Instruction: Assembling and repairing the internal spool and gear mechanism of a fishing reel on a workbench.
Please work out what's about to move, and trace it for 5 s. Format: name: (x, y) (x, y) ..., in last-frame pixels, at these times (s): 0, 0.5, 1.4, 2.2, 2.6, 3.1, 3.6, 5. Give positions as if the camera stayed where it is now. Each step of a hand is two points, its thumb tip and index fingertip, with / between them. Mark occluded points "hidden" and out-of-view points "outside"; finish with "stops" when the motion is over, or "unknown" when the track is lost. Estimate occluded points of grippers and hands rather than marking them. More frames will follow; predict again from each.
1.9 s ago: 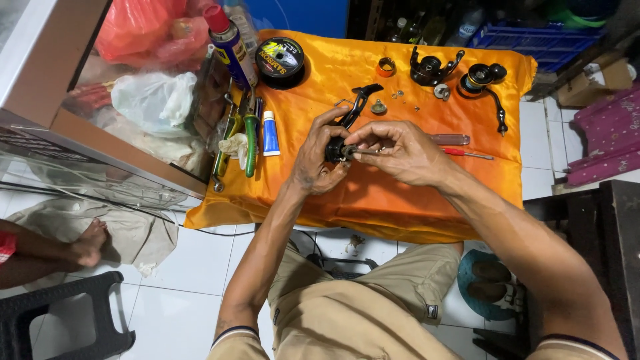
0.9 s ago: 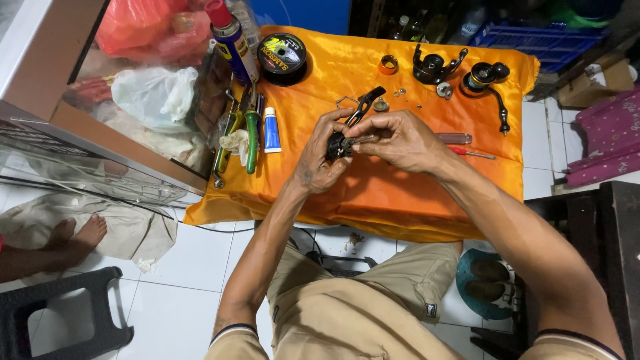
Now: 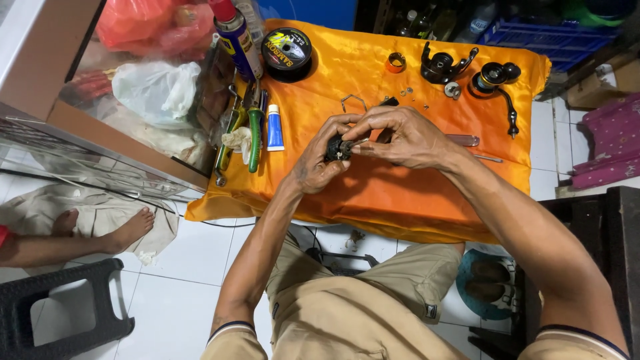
left hand: (353, 164)/(356, 139) (350, 166)/(352, 143) (353, 168)/(356, 142) (356, 167)/(360, 138) (357, 170)/(356, 136) (342, 163)/(347, 134) (344, 164)/(344, 136) (350, 154)/(346, 127)
right hand: (359, 151)/(346, 138) (353, 160)/(339, 143) (358, 162)/(347, 149) (352, 158)/(349, 142) (347, 156)/(349, 138) (347, 146)/(342, 127) (343, 146)/(343, 133) (350, 163)/(339, 150)

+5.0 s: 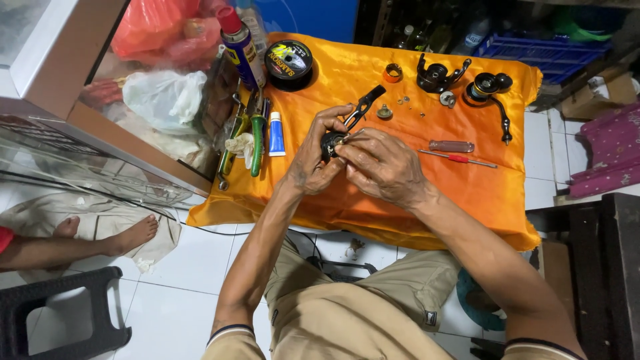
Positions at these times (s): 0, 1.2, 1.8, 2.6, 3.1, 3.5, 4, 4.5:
black fishing reel body with shaft: (333, 144) (348, 153) (350, 156) (351, 156) (348, 152) (347, 148) (345, 148) (341, 151)
left hand: (350, 155)/(346, 130) (343, 155)/(352, 140) (339, 155)/(351, 143) (345, 160)/(364, 132) (343, 149)/(358, 140) (347, 150)/(353, 134) (343, 147)/(351, 133) (334, 145)/(349, 136)
right hand: (350, 163)/(340, 151) (360, 166)/(354, 157) (363, 166)/(356, 156) (365, 161)/(361, 148) (358, 158)/(359, 140) (360, 148)/(357, 141) (359, 148)/(352, 141) (358, 154)/(356, 135)

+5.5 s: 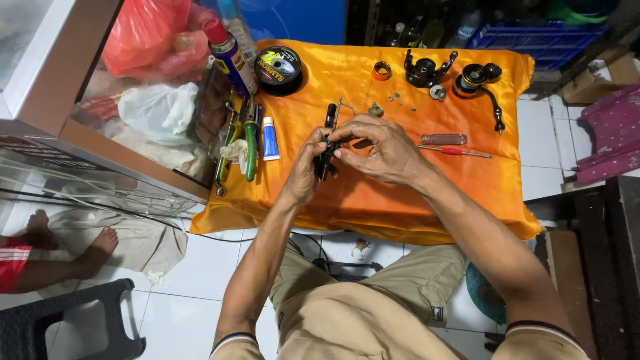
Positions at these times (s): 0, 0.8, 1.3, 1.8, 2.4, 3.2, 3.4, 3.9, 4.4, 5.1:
right hand: (337, 153)/(330, 140) (338, 153)/(333, 140) (336, 148)/(335, 137) (335, 146)/(338, 140) (334, 145)/(338, 141) (337, 146)/(337, 143) (338, 150)/(336, 143) (338, 154)/(334, 140) (339, 148)/(337, 144) (343, 152)/(347, 145)

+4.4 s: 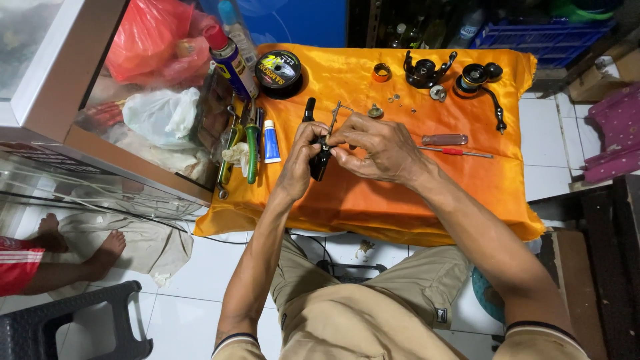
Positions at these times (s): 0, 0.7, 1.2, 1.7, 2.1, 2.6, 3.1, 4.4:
black fishing reel body with shaft: (321, 154) (326, 155) (327, 155) (326, 153) (321, 152) (321, 153) (327, 154) (334, 158)
left hand: (319, 147)/(329, 140) (329, 153)/(334, 146) (331, 152)/(334, 147) (324, 150)/(332, 140) (318, 156)/(325, 139) (321, 158)/(325, 142) (326, 158)/(330, 142) (334, 155)/(340, 148)
right hand: (336, 150)/(334, 145) (341, 154)/(345, 147) (339, 153)/(349, 147) (349, 155)/(351, 140) (348, 165)/(354, 146) (350, 160)/(360, 139) (359, 155)/(364, 133) (345, 156)/(353, 154)

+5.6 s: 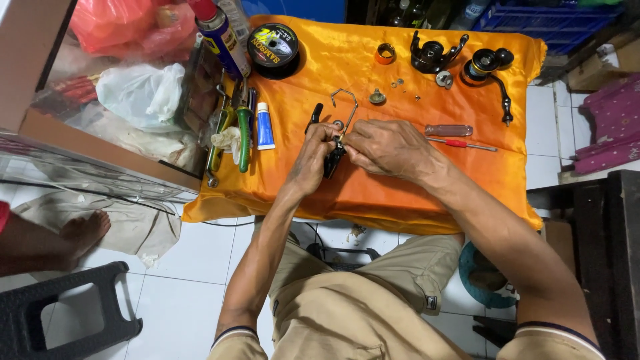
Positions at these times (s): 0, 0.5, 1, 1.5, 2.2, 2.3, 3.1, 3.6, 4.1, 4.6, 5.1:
black fishing reel body with shaft: (333, 151) (333, 150) (330, 149) (312, 137) (316, 137) (316, 138) (322, 142) stops
screwdriver shaft with red grip: (456, 143) (456, 143) (456, 143) (456, 143) (479, 150) (491, 146) (367, 163) (361, 159) (360, 153) (357, 153) hidden
left hand: (333, 146)/(341, 142) (343, 161)/(341, 144) (339, 156)/(342, 142) (307, 137)/(316, 124) (314, 141)/(318, 121) (314, 143)/(315, 125) (331, 149)/(321, 127) stops
right hand: (347, 151)/(360, 148) (345, 153)/(362, 150) (360, 147)/(357, 143) (462, 153)/(462, 139) (478, 157)/(476, 146) (493, 154)/(488, 142) (358, 162)/(344, 150) (353, 157)/(344, 148) (353, 153)/(343, 146) (351, 151)/(340, 143) (352, 160)/(331, 144)

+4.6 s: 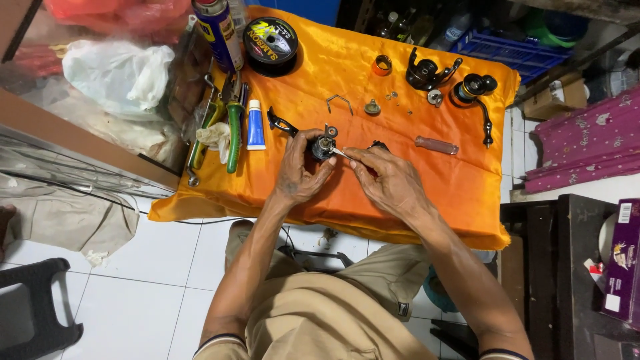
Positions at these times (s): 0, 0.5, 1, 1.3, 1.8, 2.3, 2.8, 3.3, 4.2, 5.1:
screwdriver shaft with red grip: (362, 165) hidden hidden hidden (358, 168) (366, 162) (365, 158) (365, 159) (364, 156) (364, 149)
right hand: (355, 162)/(344, 153) (354, 171)/(334, 152) (356, 172)/(337, 151) (357, 172)/(340, 153) (355, 168)/(340, 146) (338, 156)/(339, 147) (335, 155)/(339, 147) (334, 153)/(338, 144) (336, 151)/(337, 143) (336, 147)/(337, 142)

